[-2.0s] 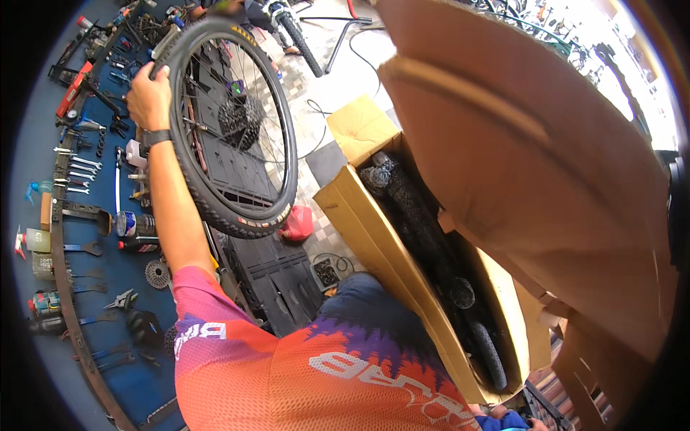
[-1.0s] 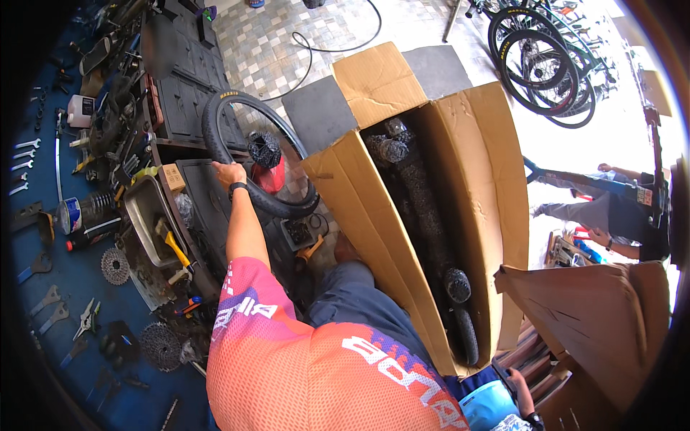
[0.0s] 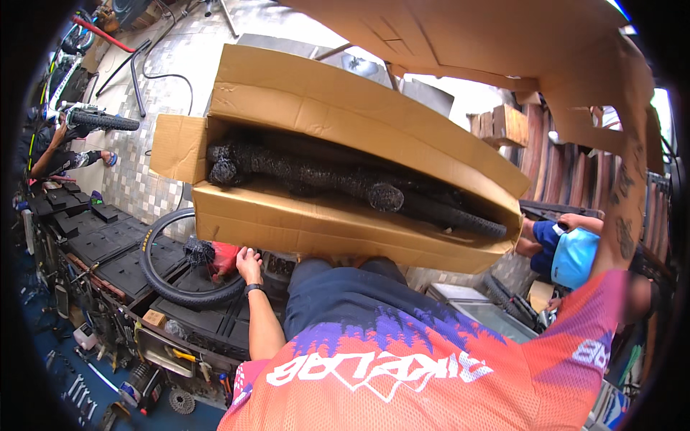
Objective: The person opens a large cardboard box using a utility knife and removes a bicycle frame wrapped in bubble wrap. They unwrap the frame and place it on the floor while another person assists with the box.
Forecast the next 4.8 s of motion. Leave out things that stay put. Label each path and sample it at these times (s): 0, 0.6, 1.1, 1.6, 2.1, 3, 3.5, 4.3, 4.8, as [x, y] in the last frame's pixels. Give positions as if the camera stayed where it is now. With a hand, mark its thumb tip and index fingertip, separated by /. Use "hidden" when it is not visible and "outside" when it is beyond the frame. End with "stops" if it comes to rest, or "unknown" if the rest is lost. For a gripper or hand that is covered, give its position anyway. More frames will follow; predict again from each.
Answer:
brown cardboard packing sheet: [496, 43] [372, 66] [391, 89] hidden hidden hidden hidden hidden hidden
left hand: [248, 249]/[246, 247] [276, 284]/[275, 282] [294, 266]/[296, 265] [315, 231]/[315, 229] [365, 186]/[364, 191] [353, 199]/[360, 198] [323, 200]/[322, 196] [376, 189]/[379, 193] [217, 288]/[226, 309]
right hand: [603, 31]/[609, 35] [450, 41]/[452, 37] [428, 83]/[425, 78] [430, 101]/[434, 99] [383, 192]/[378, 199] [396, 201]/[381, 204] [400, 208]/[395, 203] [410, 167]/[397, 176] [379, 187]/[383, 182]

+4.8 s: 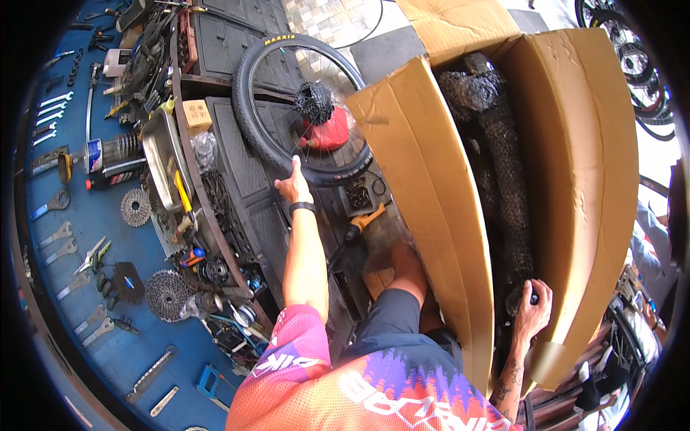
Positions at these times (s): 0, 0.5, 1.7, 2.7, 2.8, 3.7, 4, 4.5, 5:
bicycle wheel with black tire: [304, 110] [305, 79] [286, 162] [307, 131] stops
orange and blue utility knife: [194, 258] [194, 258] [194, 258] [194, 258] [194, 258] [198, 227] [159, 258] [473, 310] [498, 289]
left hand: [294, 155]/[276, 178] [293, 89]/[275, 98] [209, 160]/[201, 153] [297, 148]/[286, 143] [301, 181]/[292, 175] [184, 227]/[186, 228] [151, 273]/[155, 261] [490, 315]/[489, 308] [515, 298]/[513, 291]
right hand: [529, 284]/[533, 284] [530, 286]/[532, 286] [531, 283]/[534, 280] [535, 276]/[537, 275] [535, 274]/[537, 274] [509, 285]/[514, 278] [531, 285]/[536, 277] [541, 302]/[532, 299] [535, 304]/[521, 294]

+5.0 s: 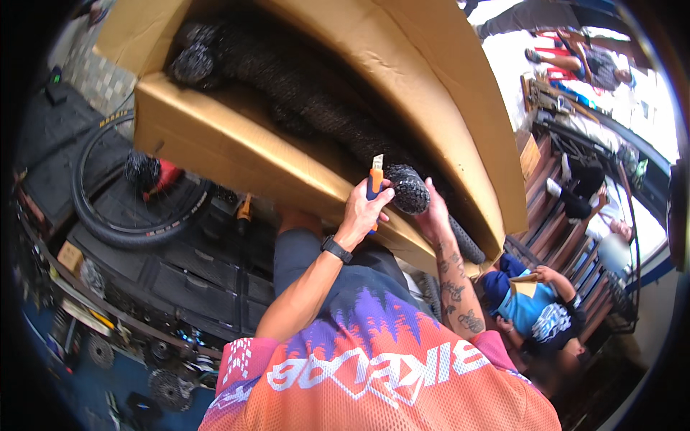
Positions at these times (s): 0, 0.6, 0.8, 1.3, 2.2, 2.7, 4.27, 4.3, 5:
orange and blue utility knife: [374, 192] [338, 182] [354, 179] [386, 166] [365, 236] [387, 214] [401, 200] [401, 198] [408, 200]
left hand: [393, 191]/[389, 184] [361, 178]/[354, 170] [375, 186]/[368, 174] [398, 181]/[392, 168] [381, 229]/[372, 221] [396, 221]/[383, 210] [406, 207]/[397, 199] [406, 206]/[397, 198] [413, 211]/[406, 209]
right hand: [428, 178]/[406, 178] [384, 201]/[381, 197] [381, 199]/[379, 199] [389, 195]/[386, 198] [391, 192]/[385, 196] [412, 189]/[408, 187] [422, 182]/[415, 180] [420, 182]/[415, 181] [419, 183]/[426, 182]

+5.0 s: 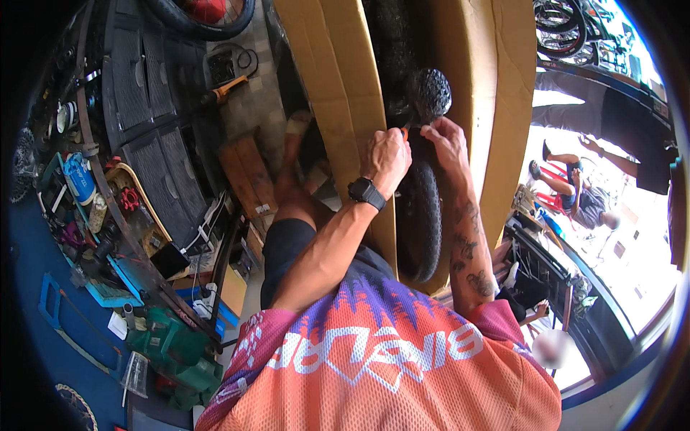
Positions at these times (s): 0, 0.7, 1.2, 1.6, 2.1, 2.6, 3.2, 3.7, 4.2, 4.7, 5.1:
orange and blue utility knife: [404, 136] [398, 103] [399, 106] [414, 78] [399, 78] [403, 133] [407, 115] [407, 92] [418, 20] [468, 56] [381, 63]
large black bubble wrap piece: [427, 94] [427, 94] [427, 94] [427, 94] [427, 94] [431, 88] [428, 88] [428, 90] [423, 93] [426, 95] [403, 104]
left hand: [406, 144]/[398, 141] [417, 100]/[399, 90] [415, 96]/[401, 91] [435, 92]/[421, 78] [421, 88]/[406, 79] [415, 136]/[407, 132] [425, 113]/[419, 111] [423, 104]/[406, 86] [422, 29]/[411, 26] [472, 74]/[464, 72] [402, 69]/[390, 69]
right hand: [424, 129]/[429, 135] [448, 167]/[442, 166] [435, 115]/[428, 115] [427, 109]/[456, 96] [431, 114]/[441, 99] [430, 113]/[433, 106] [426, 116]/[429, 110] [436, 110]/[436, 113] [429, 129]/[431, 133] [448, 99]/[440, 94] [417, 147]/[415, 144]

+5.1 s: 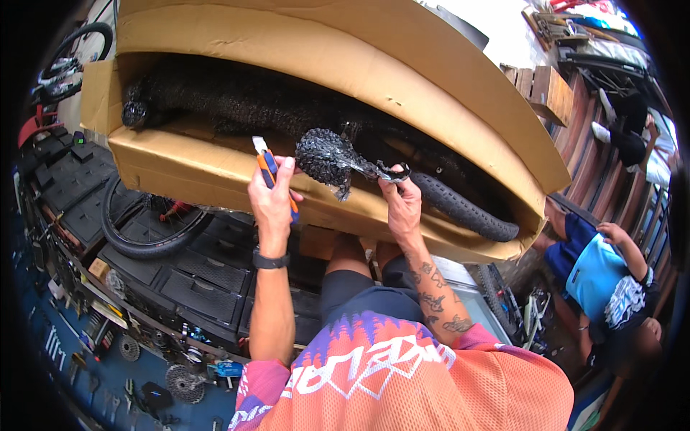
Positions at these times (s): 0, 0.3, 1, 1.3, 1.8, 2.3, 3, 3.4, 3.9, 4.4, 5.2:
orange and blue utility knife: [274, 177] [285, 174] [191, 208] [148, 177] [228, 210] [256, 226] [278, 207] [284, 178] [269, 167] [279, 180] [288, 166]
large black bubble wrap piece: [332, 159] [329, 145] [257, 197] [262, 156] [310, 217] [303, 247] hidden hidden hidden hidden hidden
left hand: [289, 158]/[288, 161] [291, 145]/[293, 153] [199, 182]/[192, 185] [151, 141]/[152, 148] [256, 200]/[252, 204] [279, 234]/[275, 228] [282, 172]/[275, 174] [284, 143]/[288, 150] [266, 144]/[272, 132] [275, 155]/[272, 154] [297, 148]/[291, 144]
right hand: [380, 178]/[377, 174] [353, 111]/[343, 117] [345, 212]/[341, 196] [320, 134]/[329, 142] [353, 250]/[349, 240] [338, 285]/[328, 224] [337, 147]/[340, 148] [328, 136]/[322, 149] [303, 125]/[306, 132] [302, 119]/[308, 122] [295, 175]/[319, 160]

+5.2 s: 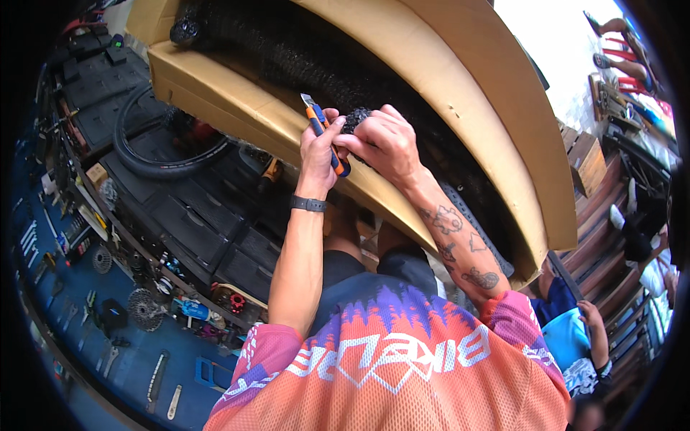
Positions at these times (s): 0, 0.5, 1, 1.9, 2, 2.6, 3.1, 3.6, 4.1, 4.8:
orange and blue utility knife: [325, 134] [332, 125] [338, 156] [325, 200] [279, 173] [323, 184] [314, 94] [289, 178] [297, 146] [308, 131]
small black bubble wrap piece: [357, 124] [373, 136] [362, 136] [353, 180] [306, 150] [441, 141] [360, 98] [376, 182] hidden hidden
left hand: [341, 119]/[335, 113] [348, 113]/[343, 108] [352, 157]/[348, 142] [343, 185]/[336, 188] [301, 151]/[298, 157] [338, 161]/[334, 161] [343, 100]/[342, 82] [302, 160]/[302, 151] [314, 132]/[310, 120] [325, 119]/[324, 107]
right hand: [332, 146]/[361, 140] [405, 224]/[424, 221] [385, 164]/[392, 152] [366, 146]/[383, 95] [359, 155]/[352, 93] [473, 193]/[470, 188] [341, 139]/[377, 80] [383, 196]/[391, 171] [353, 150]/[359, 135] [368, 130]/[365, 113]

